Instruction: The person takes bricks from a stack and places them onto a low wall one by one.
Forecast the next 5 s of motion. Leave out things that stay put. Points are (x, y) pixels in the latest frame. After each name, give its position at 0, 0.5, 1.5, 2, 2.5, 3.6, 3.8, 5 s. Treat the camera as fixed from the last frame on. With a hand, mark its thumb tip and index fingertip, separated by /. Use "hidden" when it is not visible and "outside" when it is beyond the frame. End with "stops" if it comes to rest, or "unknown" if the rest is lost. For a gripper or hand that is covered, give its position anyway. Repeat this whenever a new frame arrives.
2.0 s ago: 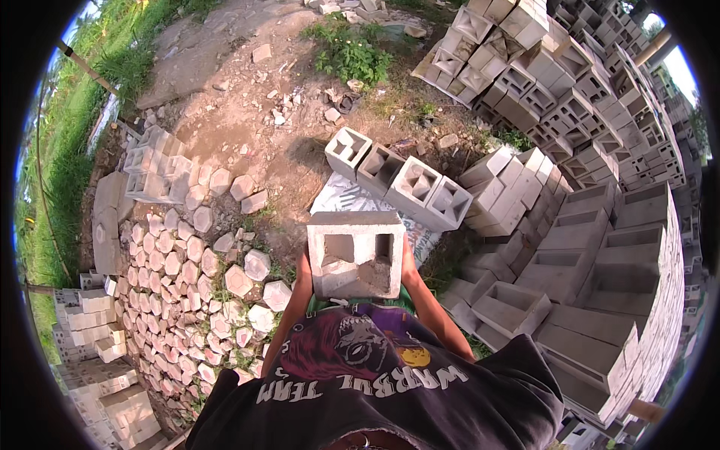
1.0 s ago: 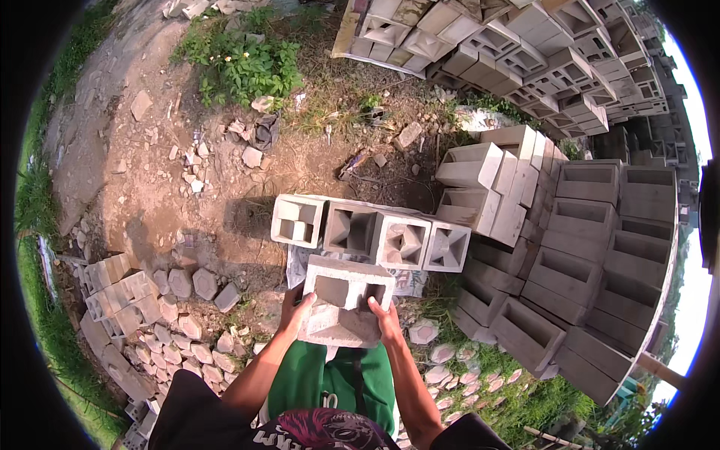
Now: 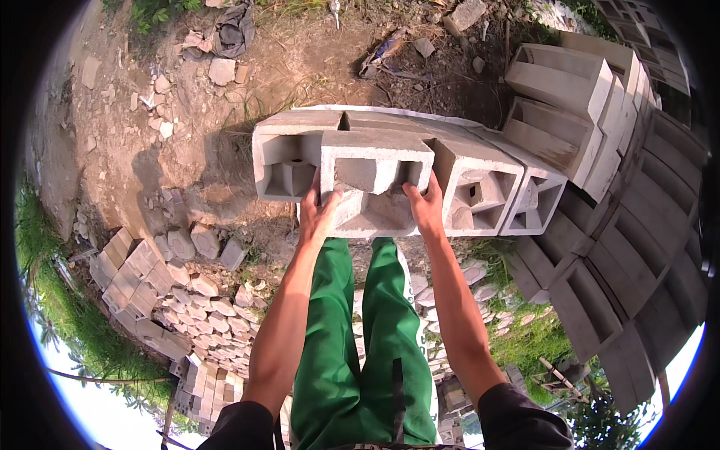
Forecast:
light gray square concrete breeze block: (375, 187) (377, 184) (390, 186) (390, 184) (391, 183) (389, 181) (391, 180) (407, 210)
left hand: (339, 191)/(327, 186) (342, 184)/(334, 172) (358, 172)/(342, 161) (356, 169)/(342, 146) (356, 165)/(340, 145) (360, 170)/(345, 158) (365, 168)/(350, 152) (382, 377)/(375, 373)
right hand: (408, 185)/(414, 164) (403, 192)/(429, 180) (398, 211)/(392, 206) (397, 212)/(394, 206) (397, 208)/(393, 204) (394, 210)/(392, 199) (396, 209)/(392, 199) (377, 371)/(370, 372)

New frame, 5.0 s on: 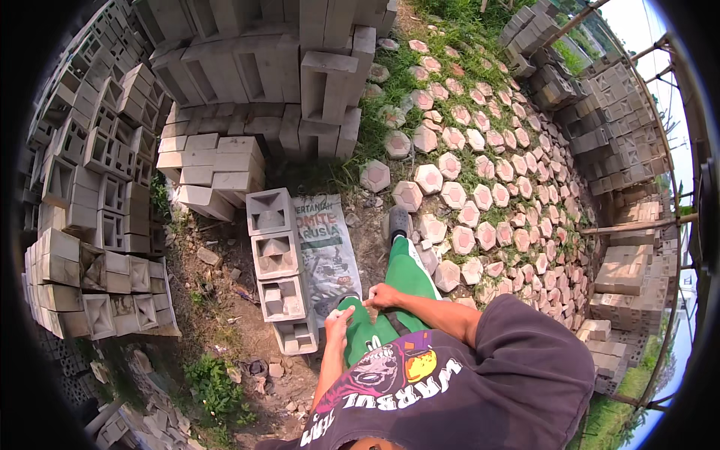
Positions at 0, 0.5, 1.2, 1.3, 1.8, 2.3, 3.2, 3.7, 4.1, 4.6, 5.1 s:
left hand: (351, 308)/(347, 313) (397, 197)/(400, 212) (462, 151)/(458, 152) (466, 138)/(461, 139) (468, 65)/(460, 62) (494, 72)/(486, 66) (550, 80)/(545, 85) (574, 82)/(569, 87) (576, 92)/(573, 93) (592, 105)/(590, 101) (601, 129)/(599, 130)
right hand: (362, 305)/(374, 304) (404, 209)/(410, 223) (480, 170)/(476, 181) (481, 164)/(478, 172) (481, 94)/(483, 102) (498, 80)/(499, 89) (548, 97)/(544, 99) (571, 103)/(567, 104) (576, 105)/(573, 107) (596, 121)/(592, 122) (601, 148)/(598, 148)

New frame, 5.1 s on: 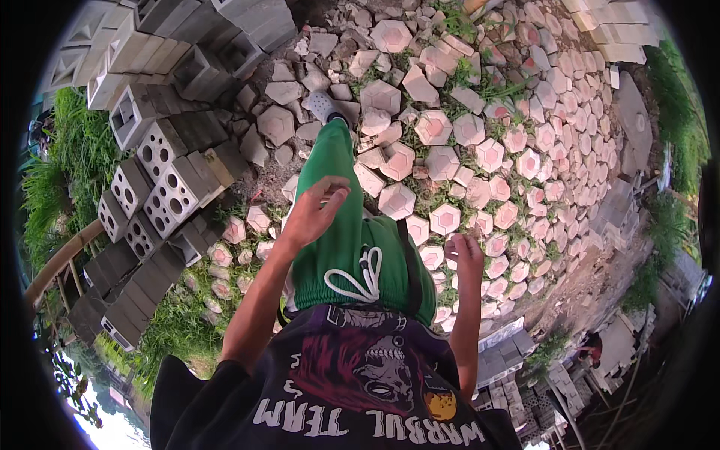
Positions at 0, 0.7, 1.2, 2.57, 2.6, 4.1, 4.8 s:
left hand: (343, 192)/(344, 184) (327, 49)/(330, 58) outside outside outside outside outside
right hand: (458, 236)/(453, 238) (486, 135)/(484, 143) (489, 21)/(490, 29) outside outside outside outside

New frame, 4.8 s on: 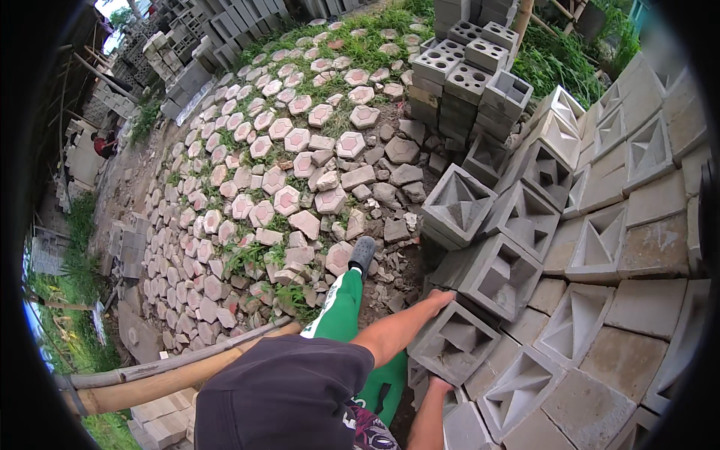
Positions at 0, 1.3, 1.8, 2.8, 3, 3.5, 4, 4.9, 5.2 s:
darker gray square concrete breeze block: (454, 343) (368, 322) (320, 211) (187, 153) (182, 148) (173, 123) (177, 103) (183, 69) (177, 70)
left hand: (453, 299)/(448, 302) (313, 279)/(325, 290) (251, 193)/(270, 208) (160, 171)/(176, 171) (158, 163)/(173, 162) (158, 137)/(170, 135) (158, 112)/(169, 112) (169, 75)/(176, 77) (165, 82)/(172, 81)
right hand: (466, 372)/(461, 354) (433, 323)/(425, 319) (368, 191)/(365, 199) (204, 132)/(204, 140) (198, 128)/(199, 133) (183, 104)/(183, 110) (191, 92)/(192, 95) (194, 62)/(195, 64) (184, 61)/(183, 65)

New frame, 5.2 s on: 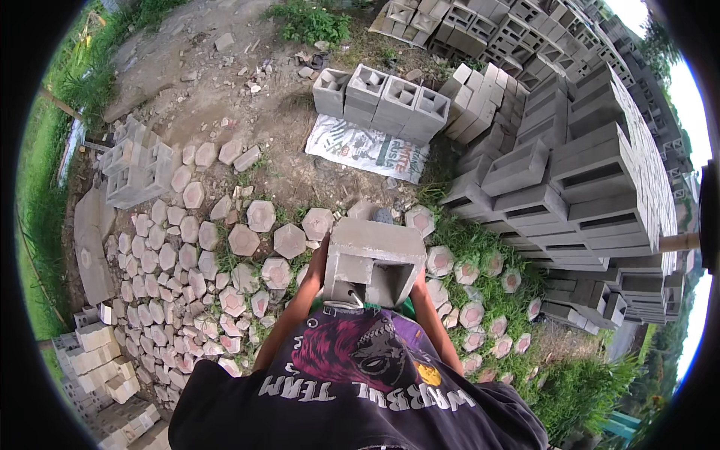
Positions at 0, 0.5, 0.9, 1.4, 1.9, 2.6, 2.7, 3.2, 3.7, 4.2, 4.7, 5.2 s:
darker gray square concrete breeze block: (374, 264) (379, 190) (371, 145) (329, 99) (310, 63) (319, 82) (316, 88) (318, 101) (326, 103) stops
left hand: (325, 235)/(342, 241) (328, 161)/(345, 168) (328, 107)/(335, 117) (289, 69)/(302, 77) (277, 41)/(290, 45) (305, 55)/(310, 63) (304, 65)/(305, 73) (305, 86)/(308, 89) (314, 83)/(318, 92) (314, 87)/(319, 93) (316, 83)/(322, 89) (319, 82)/(325, 88)
right hand: (414, 248)/(402, 243) (419, 155)/(400, 158) (405, 119)/(391, 120) (362, 67)/(351, 73) (342, 31)/(332, 40) (355, 65)/(345, 70) (350, 74)/(342, 78) (347, 81)/(345, 90) (354, 80)/(352, 92) (355, 78)/(352, 91) (340, 84)/(349, 85) (342, 91)/(350, 91)

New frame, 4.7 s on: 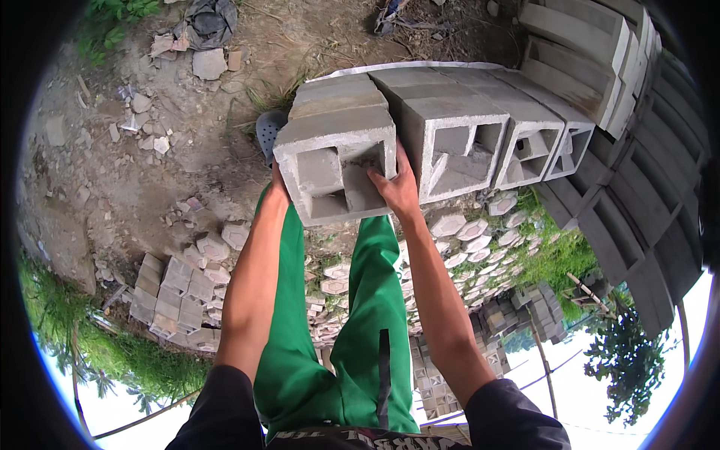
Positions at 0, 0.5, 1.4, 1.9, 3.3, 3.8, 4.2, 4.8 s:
darker gray square concrete breeze block: (340, 171) (344, 169) (329, 165) (325, 156) (417, 285) (417, 285) hidden hidden
left hand: (283, 142)/(306, 141) (291, 139)/(310, 134) (282, 140)/(301, 138) (271, 152)/(301, 149) (436, 365)/(413, 365) (454, 370)/(458, 367) (487, 366)/(494, 361) (482, 367)/(481, 362)
right hand: (372, 169)/(388, 138) (385, 174)/(392, 140) (373, 177)/(396, 157) (378, 228)/(392, 214) (414, 367)/(407, 364) (433, 372)/(422, 368) (462, 373)/(454, 371) (467, 370)/(461, 368)

